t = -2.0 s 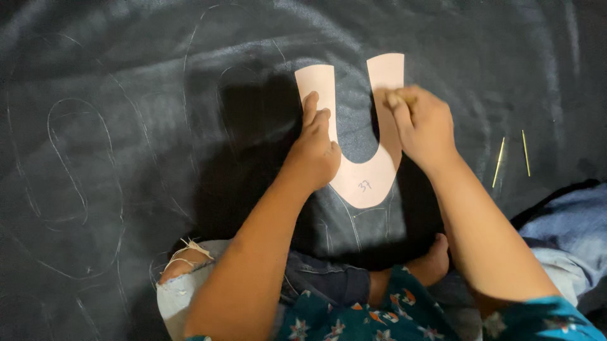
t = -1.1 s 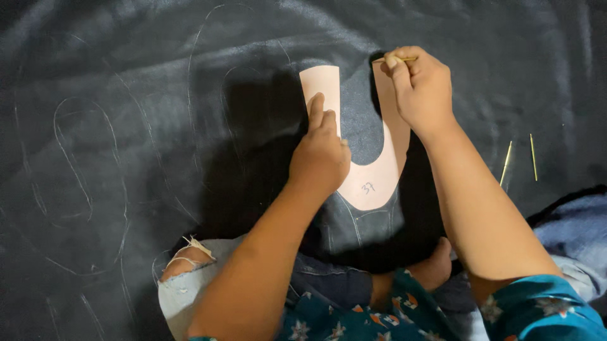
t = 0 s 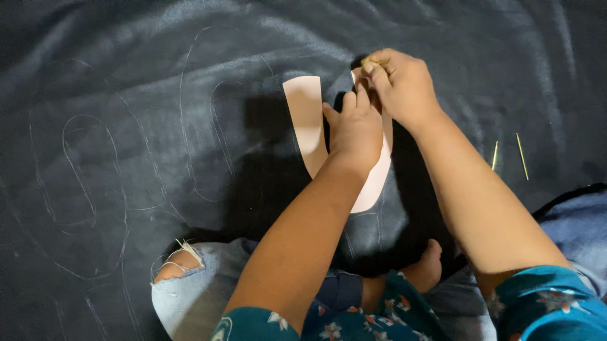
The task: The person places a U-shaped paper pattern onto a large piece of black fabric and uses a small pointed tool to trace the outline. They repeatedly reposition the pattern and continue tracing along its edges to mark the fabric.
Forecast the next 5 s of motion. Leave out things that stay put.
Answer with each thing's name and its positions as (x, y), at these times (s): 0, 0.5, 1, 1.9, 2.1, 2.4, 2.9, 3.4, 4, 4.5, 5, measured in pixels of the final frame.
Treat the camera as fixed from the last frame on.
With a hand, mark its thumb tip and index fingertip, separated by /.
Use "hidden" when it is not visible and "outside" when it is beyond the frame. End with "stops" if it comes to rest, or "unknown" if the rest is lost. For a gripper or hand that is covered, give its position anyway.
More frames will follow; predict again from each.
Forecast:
thin yellow tracing tool: (372, 65) (395, 58) (395, 64) (396, 119) (396, 127) (393, 138) (391, 144) (388, 152) (388, 156) (396, 150) (384, 146)
left hand: (366, 129)/(371, 91) (369, 137)/(371, 88) (369, 134)/(374, 85) (372, 140)/(371, 90) (371, 139)/(366, 103) (366, 152)/(365, 94) (365, 152)/(364, 92) (365, 151)/(364, 90) (365, 150)/(362, 93) (364, 153)/(362, 120) (333, 176)/(339, 162)
right hand: (374, 65)/(370, 64) (394, 55)/(392, 57) (399, 62)/(397, 62) (401, 120)/(397, 118) (401, 123)/(398, 121) (397, 143)/(394, 136) (397, 149)/(393, 145) (398, 153)/(395, 151) (395, 162)/(390, 158) (406, 156)/(400, 151) (390, 149)/(385, 145)

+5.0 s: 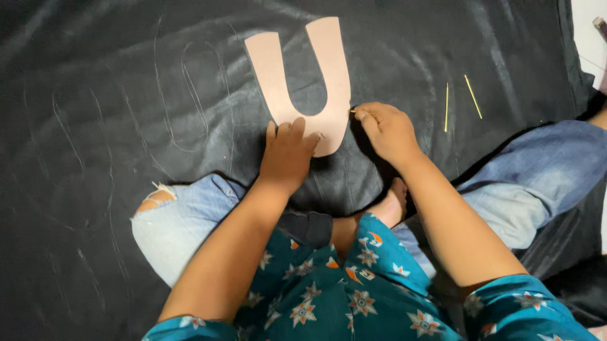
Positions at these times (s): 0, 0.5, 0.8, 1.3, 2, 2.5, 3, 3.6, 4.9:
thin yellow tracing tool: (357, 112) (349, 130) (351, 119) (339, 143) (347, 136) (340, 140) (348, 132) (355, 125) (333, 140)
left hand: (312, 147)/(317, 133) (303, 148)/(319, 129) (303, 155)/(318, 129) (305, 158)/(319, 130) (306, 157)/(319, 128) (306, 157)/(320, 128) (306, 157)/(321, 129) (307, 157)/(320, 128) (310, 153)/(315, 119)
right hand: (362, 114)/(358, 112) (353, 131)/(349, 130) (355, 118)/(352, 117) (341, 147)/(336, 145) (350, 133)/(347, 133) (343, 143)/(341, 142) (349, 128)/(347, 129) (362, 122)/(356, 122) (333, 145)/(326, 143)

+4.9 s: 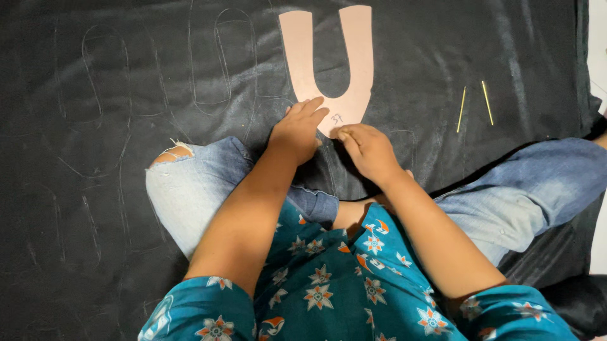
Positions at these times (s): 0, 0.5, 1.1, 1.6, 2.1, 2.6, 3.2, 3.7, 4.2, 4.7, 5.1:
pink U-shaped paper pattern: (335, 108) (335, 108) (335, 108) (335, 108) (335, 108) (335, 108) (335, 108) (335, 108) (334, 108) (333, 118) (333, 127)
thin yellow tracing tool: (343, 132) (334, 131) (342, 132) (351, 134) (325, 117) (320, 110) (321, 111) (322, 119) (364, 118) (353, 180) (347, 167)
left hand: (318, 143)/(328, 110) (307, 123)/(329, 109) (308, 119)/(329, 107) (315, 117)/(332, 106) (356, 138)/(350, 137) (357, 135)/(349, 134) (362, 143)/(353, 141) (356, 139)/(351, 132) (324, 140)/(324, 119) (342, 95)/(341, 91) (322, 84)/(318, 79)
right hand: (343, 136)/(336, 134) (338, 138)/(332, 133) (342, 136)/(336, 132) (351, 135)/(349, 133) (325, 122)/(326, 123) (315, 116)/(322, 115) (319, 116)/(322, 115) (326, 126)/(327, 124) (361, 127)/(358, 109) (347, 201)/(356, 155) (350, 215)/(361, 171)

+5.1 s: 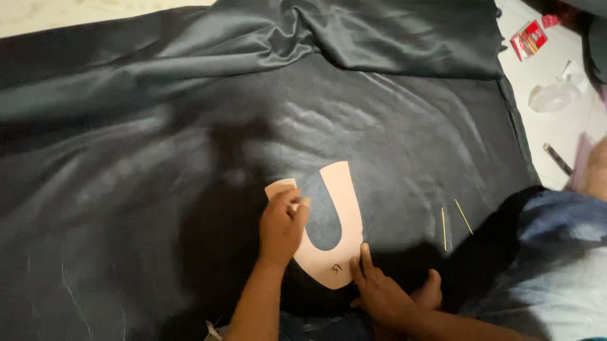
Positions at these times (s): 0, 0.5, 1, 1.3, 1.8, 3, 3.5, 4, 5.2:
pink U-shaped paper pattern: (331, 260) (319, 243) (332, 213) (320, 185) (313, 134) (322, 142) (321, 139) (318, 138) (317, 133)
thin yellow tracing tool: (344, 264) (333, 251) (344, 215) (351, 192) (362, 155) (377, 182) (374, 177) (369, 177) hidden
left hand: (306, 203)/(301, 195) (280, 205)/(255, 199) (279, 220)/(283, 214) (266, 212)/(269, 195) (291, 220)/(273, 189) (292, 209)/(285, 186) (289, 209)/(283, 186) (282, 211)/(281, 186) (277, 214)/(282, 182)
right hand: (355, 308)/(355, 259) (329, 278)/(327, 230) (373, 205)/(351, 218) (358, 214)/(349, 207) (347, 159)/(346, 150) (362, 184)/(365, 169) (360, 178)/(360, 162) (359, 183)/(357, 161) (361, 187)/(358, 161)

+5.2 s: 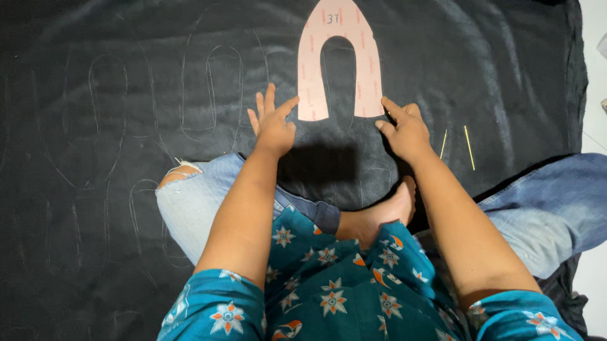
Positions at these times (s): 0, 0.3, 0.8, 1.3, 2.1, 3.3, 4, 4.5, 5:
left hand: (287, 128)/(300, 98) (287, 129)/(301, 99) (287, 130)/(301, 100) (286, 129)/(299, 99) (281, 129)/(291, 101) (283, 130)/(296, 99) (282, 131)/(294, 101) (282, 130)/(295, 100) (299, 125)/(300, 102)
right hand: (377, 124)/(382, 97) (378, 125)/(383, 99) (380, 127)/(384, 101) (379, 121)/(387, 99) (375, 112)/(380, 109) (377, 116)/(378, 99) (377, 117)/(377, 99) (375, 119)/(379, 99) (371, 118)/(385, 105)

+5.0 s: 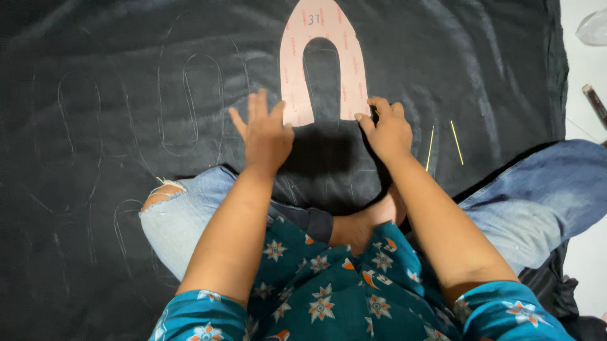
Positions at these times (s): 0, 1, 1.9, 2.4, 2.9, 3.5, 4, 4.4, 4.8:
thin yellow tracing tool: hidden (387, 103) (310, 116) (310, 97) (311, 68) (324, 21) (326, 16) (336, 8) (349, 4)
left hand: (286, 127)/(285, 103) (328, 124)/(313, 109) (361, 131)/(346, 119) (354, 132)/(343, 122) (340, 118)/(337, 109) (329, 119)/(323, 89) (331, 123)/(319, 91) stops
right hand: (358, 116)/(371, 101) (372, 109)/(382, 93) (310, 108)/(310, 111) (317, 99)/(314, 99) (314, 66)/(312, 68) (320, 22)/(322, 21) (328, 16)/(323, 15) (338, 3)/(341, 1) (348, 1)/outside

